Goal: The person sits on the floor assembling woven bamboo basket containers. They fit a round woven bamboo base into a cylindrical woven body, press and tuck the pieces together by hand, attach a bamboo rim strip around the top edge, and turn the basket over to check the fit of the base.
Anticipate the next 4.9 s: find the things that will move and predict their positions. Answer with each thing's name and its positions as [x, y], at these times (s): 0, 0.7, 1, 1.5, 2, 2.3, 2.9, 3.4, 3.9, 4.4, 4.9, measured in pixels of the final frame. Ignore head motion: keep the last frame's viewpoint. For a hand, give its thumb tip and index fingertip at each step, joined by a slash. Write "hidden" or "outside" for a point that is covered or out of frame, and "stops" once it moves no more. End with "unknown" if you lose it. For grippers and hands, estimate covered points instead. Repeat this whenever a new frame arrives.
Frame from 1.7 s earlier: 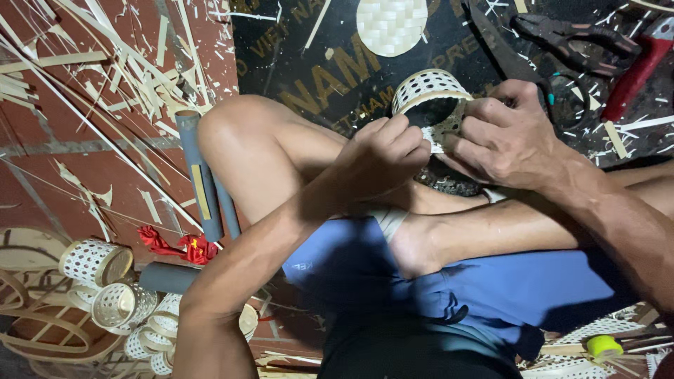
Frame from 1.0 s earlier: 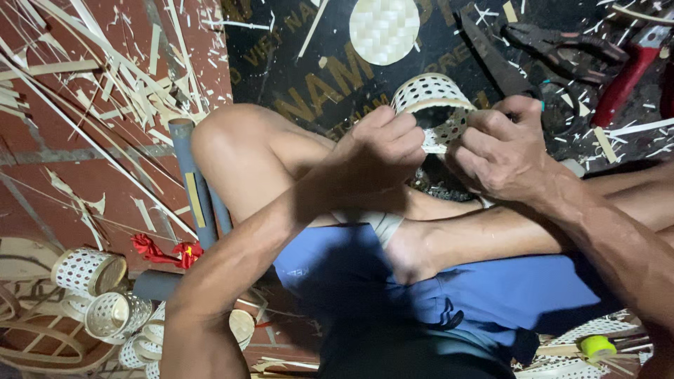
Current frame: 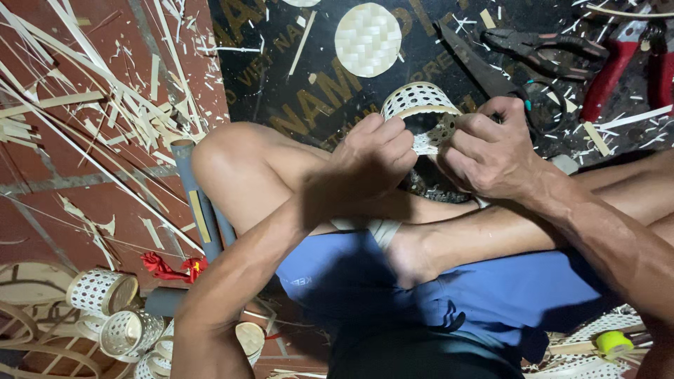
cylindrical woven bamboo basket body: [421, 116] [421, 116] [423, 115] [423, 116] [428, 115] [433, 114] [427, 119] [424, 121] [421, 118] [427, 114] [420, 94]
left hand: [407, 167]/[398, 165] [414, 191]/[409, 161] [413, 182]/[411, 158] [408, 189]/[405, 161] [393, 159]/[386, 155] [396, 143]/[386, 141] [403, 171]/[403, 161] [405, 105]/[404, 78] [402, 109]/[405, 89] [394, 102]/[399, 79] [403, 52]/[406, 42]
right hand: [444, 156]/[457, 150] [445, 159]/[459, 155] [446, 157]/[458, 155] [441, 165]/[437, 151] [444, 171]/[444, 160] [440, 166]/[425, 145] [470, 134]/[474, 107] [432, 92]/[434, 79] [434, 93]/[439, 81] [470, 70]/[467, 54] [452, 57]/[450, 42]

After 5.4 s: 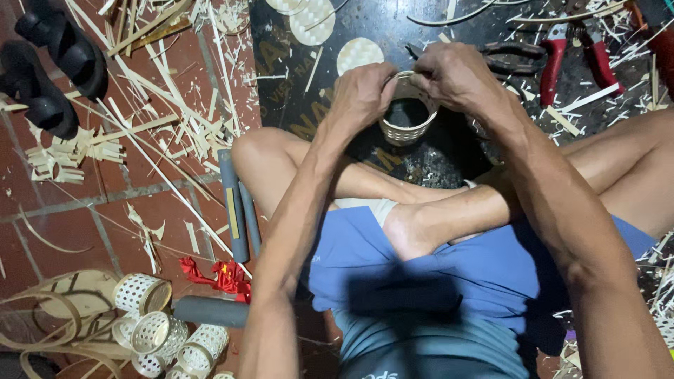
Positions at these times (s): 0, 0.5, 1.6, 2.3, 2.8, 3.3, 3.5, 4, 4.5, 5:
cylindrical woven bamboo basket body: [408, 108] [409, 111] [418, 132] [409, 120] [410, 120] [412, 123] [417, 123] stops
round woven bamboo base disc: [360, 57] [360, 57] [360, 57] [360, 57] [360, 57] [360, 61] [382, 35] [415, 128] stops
left hand: [395, 78]/[395, 72] [400, 81]/[390, 87] [404, 92]/[398, 110] [400, 99]/[397, 91] [404, 96]/[392, 97] [383, 118]/[386, 108] [387, 122]/[389, 111] [387, 123]/[391, 106] [388, 125]/[395, 109] [385, 131]/[390, 113]
right hand: [414, 80]/[416, 69] [412, 88]/[423, 82] [441, 95]/[438, 98] [420, 101]/[423, 91] [417, 95]/[427, 89] [362, 45]/[361, 29] [399, 10]/[399, 13] [443, 122]/[442, 120] [449, 122]/[448, 121] [445, 125]/[445, 124]

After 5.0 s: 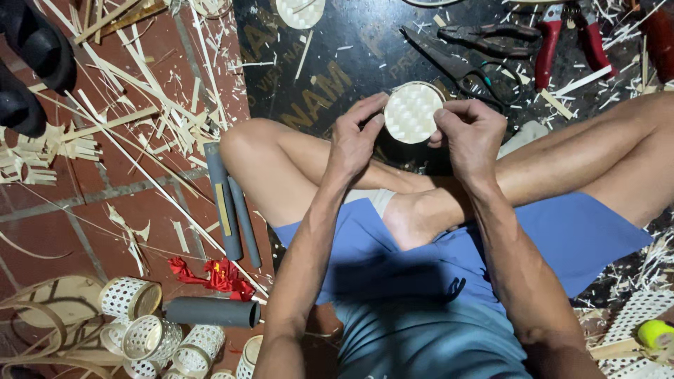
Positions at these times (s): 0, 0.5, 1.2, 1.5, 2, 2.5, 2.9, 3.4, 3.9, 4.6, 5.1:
cylindrical woven bamboo basket body: [415, 111] [418, 114] [416, 110] [416, 109] [415, 109] [413, 114] [423, 120] [425, 119] [413, 97] [406, 105] [407, 107]
round woven bamboo base disc: [413, 114] [419, 114] [413, 113] [414, 112] [414, 112] [401, 119] [408, 125] [417, 122] [410, 97] [406, 105] [406, 108]
left hand: [379, 118]/[383, 98] [395, 133]/[391, 99] [397, 135]/[388, 102] [389, 133]/[387, 103] [388, 133]/[388, 102] [385, 120]/[381, 92] [387, 126]/[395, 95] [388, 125]/[403, 92] [403, 109]/[384, 81] [401, 125]/[381, 94] [392, 115]/[377, 94]
right hand: [440, 110]/[440, 108] [441, 104]/[444, 105] [441, 117]/[443, 107] [439, 117]/[442, 103] [441, 114]/[439, 102] [432, 81]/[424, 75] [469, 100]/[429, 62] [449, 82]/[435, 55] [416, 114]/[422, 77] [408, 116]/[425, 77] [419, 106]/[423, 81]

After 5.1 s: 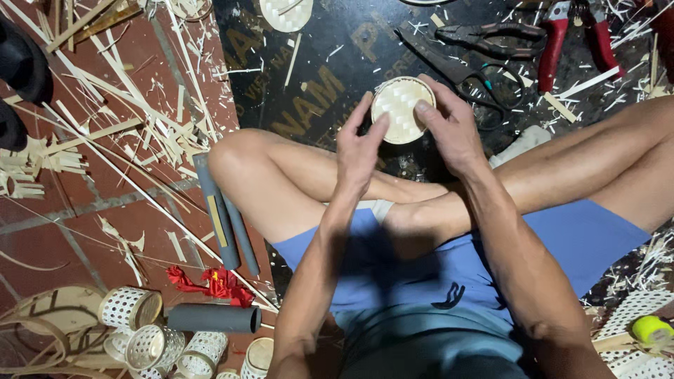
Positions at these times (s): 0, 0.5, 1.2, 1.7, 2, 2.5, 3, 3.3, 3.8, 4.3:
left hand: [388, 117]/[372, 93] [387, 118]/[370, 93] [390, 104]/[378, 77] [390, 106]/[383, 82] [393, 102]/[391, 78] [383, 97]/[384, 75] [390, 100]/[389, 75] [381, 98]/[377, 69] [386, 94]/[387, 72] [388, 101]/[390, 79]
right hand: [417, 108]/[420, 80] [419, 108]/[426, 86] [417, 94]/[412, 73] [409, 93]/[413, 77] [403, 98]/[407, 82] [411, 97]/[406, 84] [410, 91]/[404, 77] [417, 89]/[408, 74] [407, 89]/[406, 79] [409, 95]/[403, 82]

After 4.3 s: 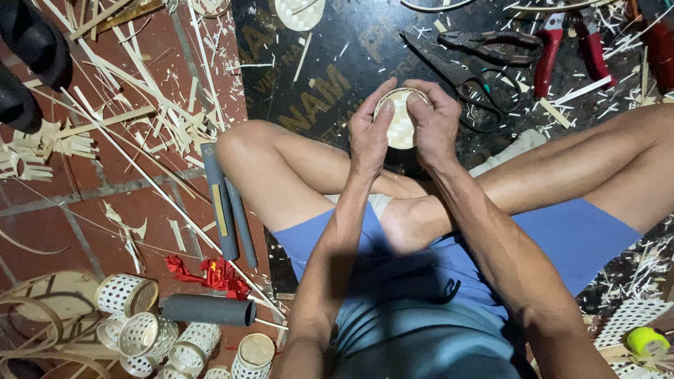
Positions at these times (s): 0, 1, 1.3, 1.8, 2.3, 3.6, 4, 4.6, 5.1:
cylindrical woven bamboo basket body: [402, 116] [404, 116] [410, 107] [435, 150] [424, 170] [404, 114] [404, 105] [406, 118] [406, 105]
round woven bamboo base disc: [401, 119] [402, 119] [410, 104] [430, 150] [420, 173] [404, 116] [403, 107] [406, 120] [406, 106]
left hand: [392, 103]/[394, 83] [399, 96]/[399, 83] [399, 89]/[399, 66] [387, 143]/[396, 113] [386, 152]/[392, 125] [388, 105]/[382, 87] [386, 121]/[374, 100] [388, 112]/[382, 95] [387, 114]/[375, 92]
right hand: [411, 99]/[406, 87] [406, 96]/[404, 87] [422, 79]/[416, 70] [441, 107]/[422, 107] [418, 126]/[397, 119] [427, 95]/[420, 86] [421, 110]/[428, 87] [425, 102]/[427, 96] [429, 104]/[430, 86]

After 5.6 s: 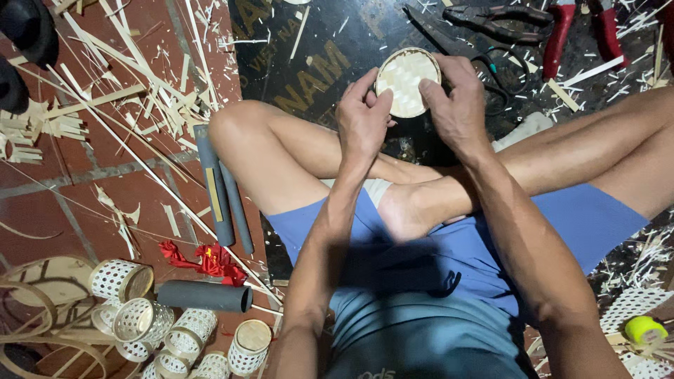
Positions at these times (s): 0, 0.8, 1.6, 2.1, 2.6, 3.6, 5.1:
cylindrical woven bamboo basket body: [408, 82] [405, 85] [412, 96] [410, 94] [406, 87] [398, 91] [408, 118]
round woven bamboo base disc: [408, 84] [404, 86] [412, 98] [412, 102] [406, 89] [414, 82] [407, 95]
left hand: [388, 93]/[376, 70] [378, 92]/[375, 76] [391, 110]/[380, 87] [394, 126]/[380, 89] [387, 113]/[371, 84] [397, 119]/[379, 70] [395, 149]/[398, 144]
right hand: [425, 83]/[430, 58] [412, 58]/[424, 53] [433, 99]/[443, 94] [439, 106]/[441, 106] [426, 104]/[432, 94] [441, 90]/[436, 99] [418, 150]/[423, 145]

